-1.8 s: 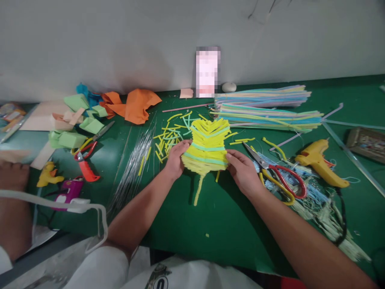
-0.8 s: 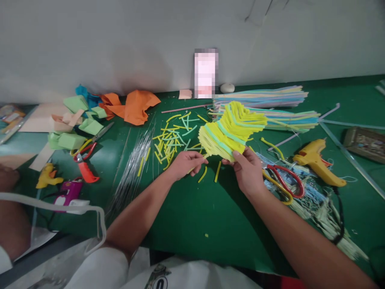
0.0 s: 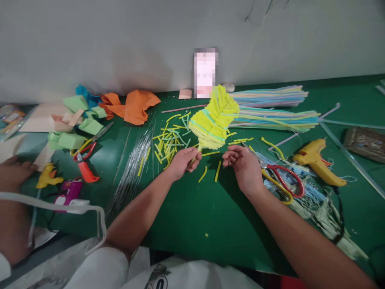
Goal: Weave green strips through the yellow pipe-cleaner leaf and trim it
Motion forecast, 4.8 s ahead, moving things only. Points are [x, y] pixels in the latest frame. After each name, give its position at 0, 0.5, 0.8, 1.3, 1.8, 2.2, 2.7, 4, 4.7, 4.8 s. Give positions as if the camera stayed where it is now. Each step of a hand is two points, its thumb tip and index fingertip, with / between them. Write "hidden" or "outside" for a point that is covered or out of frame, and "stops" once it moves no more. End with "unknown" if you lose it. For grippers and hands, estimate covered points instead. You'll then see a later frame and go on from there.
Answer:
yellow pipe-cleaner leaf with green stripes: [214, 121] [224, 125] [229, 128] [228, 129] [236, 127] [235, 127] [223, 132] [217, 141] stops
left hand: [198, 150]/[198, 159] [201, 154]/[200, 164] [205, 158]/[204, 167] [207, 160]/[209, 167] [206, 159]/[209, 163] [207, 161]/[210, 166] [209, 164]/[203, 165] [200, 151]/[201, 155] [202, 155]/[202, 158] [202, 155]/[201, 158]
right hand: [243, 148]/[231, 150] [233, 150]/[229, 150] [231, 151]/[226, 153] [233, 151]/[229, 155] [238, 150]/[237, 157] [238, 150]/[237, 158] [230, 153]/[227, 158] [231, 154]/[229, 163] [231, 154]/[230, 150] [231, 154]/[230, 151]

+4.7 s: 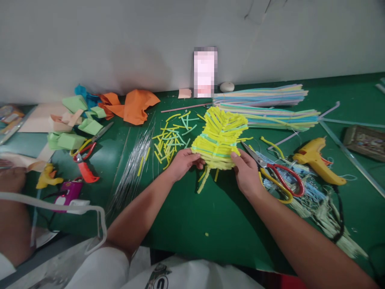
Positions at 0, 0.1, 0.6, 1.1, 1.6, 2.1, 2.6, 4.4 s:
yellow pipe-cleaner leaf with green stripes: [219, 140] [219, 141] [219, 141] [222, 143] [210, 150] [198, 146] [187, 143] [200, 157]
left hand: [202, 155]/[201, 158] [202, 155]/[201, 158] [201, 155]/[201, 158] [195, 149]/[191, 144] [210, 162]/[204, 159] [200, 155]/[197, 151] [183, 144]/[189, 140] [200, 155]/[204, 155]
right hand: [231, 154]/[230, 150] [231, 153]/[230, 150] [231, 154]/[229, 153] [234, 156]/[232, 150] [225, 173]/[213, 158] [216, 186]/[203, 163] [226, 167]/[216, 156] [219, 166]/[215, 150]

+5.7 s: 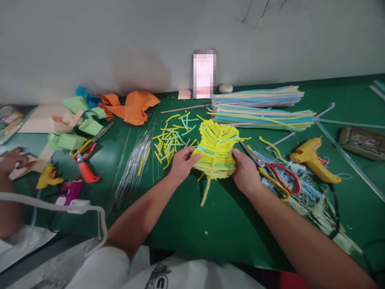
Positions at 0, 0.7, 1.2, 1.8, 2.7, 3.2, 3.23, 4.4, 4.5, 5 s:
yellow pipe-cleaner leaf with green stripes: [215, 151] [212, 157] stops
left hand: [203, 156]/[199, 155] [202, 154]/[195, 158] [197, 151]/[193, 157] stops
right hand: [232, 151]/[224, 151] [225, 154]/[223, 153] stops

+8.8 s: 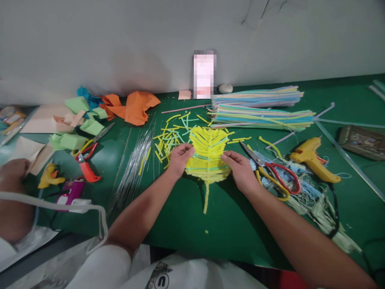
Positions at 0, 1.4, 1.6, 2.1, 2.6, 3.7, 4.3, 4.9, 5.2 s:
yellow pipe-cleaner leaf with green stripes: [208, 156] [207, 156] [207, 156] [207, 156] [207, 156] [211, 150] [191, 168] [200, 152] [203, 157]
left hand: [196, 149]/[192, 153] [196, 149]/[192, 153] [195, 149]/[192, 153] [195, 149]/[192, 153] [195, 149]/[192, 153] [196, 149]/[194, 149] [191, 153]/[200, 152] [190, 149]/[188, 147] [195, 153]/[193, 151]
right hand: [221, 156]/[222, 158] [221, 156]/[222, 159] [221, 156]/[222, 159] [221, 157]/[221, 159] [220, 157]/[221, 159] [234, 151]/[220, 158] [213, 168]/[210, 165] [221, 158]/[220, 162] [222, 157]/[219, 157]

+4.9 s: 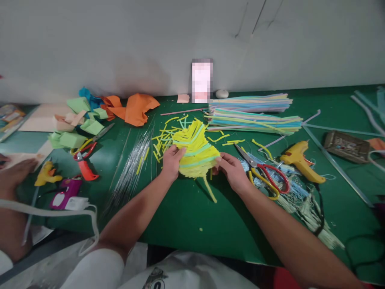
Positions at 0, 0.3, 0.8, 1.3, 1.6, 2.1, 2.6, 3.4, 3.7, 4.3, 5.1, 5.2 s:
yellow pipe-cleaner leaf with green stripes: [196, 153] [199, 157] [201, 172] [197, 174] [196, 174] [197, 173] [198, 175] [199, 177] [199, 177] [199, 179] [201, 175] [201, 174]
long yellow pipe cleaner: hidden hidden hidden hidden hidden hidden hidden hidden hidden [204, 99] [209, 151] [217, 158]
left hand: [187, 149]/[185, 147] [192, 153]/[189, 151] [196, 159]/[196, 158] [188, 151]/[188, 157] [187, 150]/[184, 157] [189, 151]/[188, 155] [182, 148]/[186, 153] [182, 145]/[183, 147] [193, 128]/[195, 124] [180, 101]/[179, 103] [164, 146]/[165, 148] [165, 146]/[165, 148]
right hand: [216, 158]/[215, 162] [216, 157]/[214, 158] [215, 158]/[213, 161] [210, 161]/[211, 166] [211, 160]/[212, 166] [214, 157]/[213, 154] [215, 157]/[214, 158] [215, 158]/[214, 158] [215, 159]/[215, 159] [217, 159]/[215, 160] [220, 156]/[219, 156] [219, 157]/[218, 156]

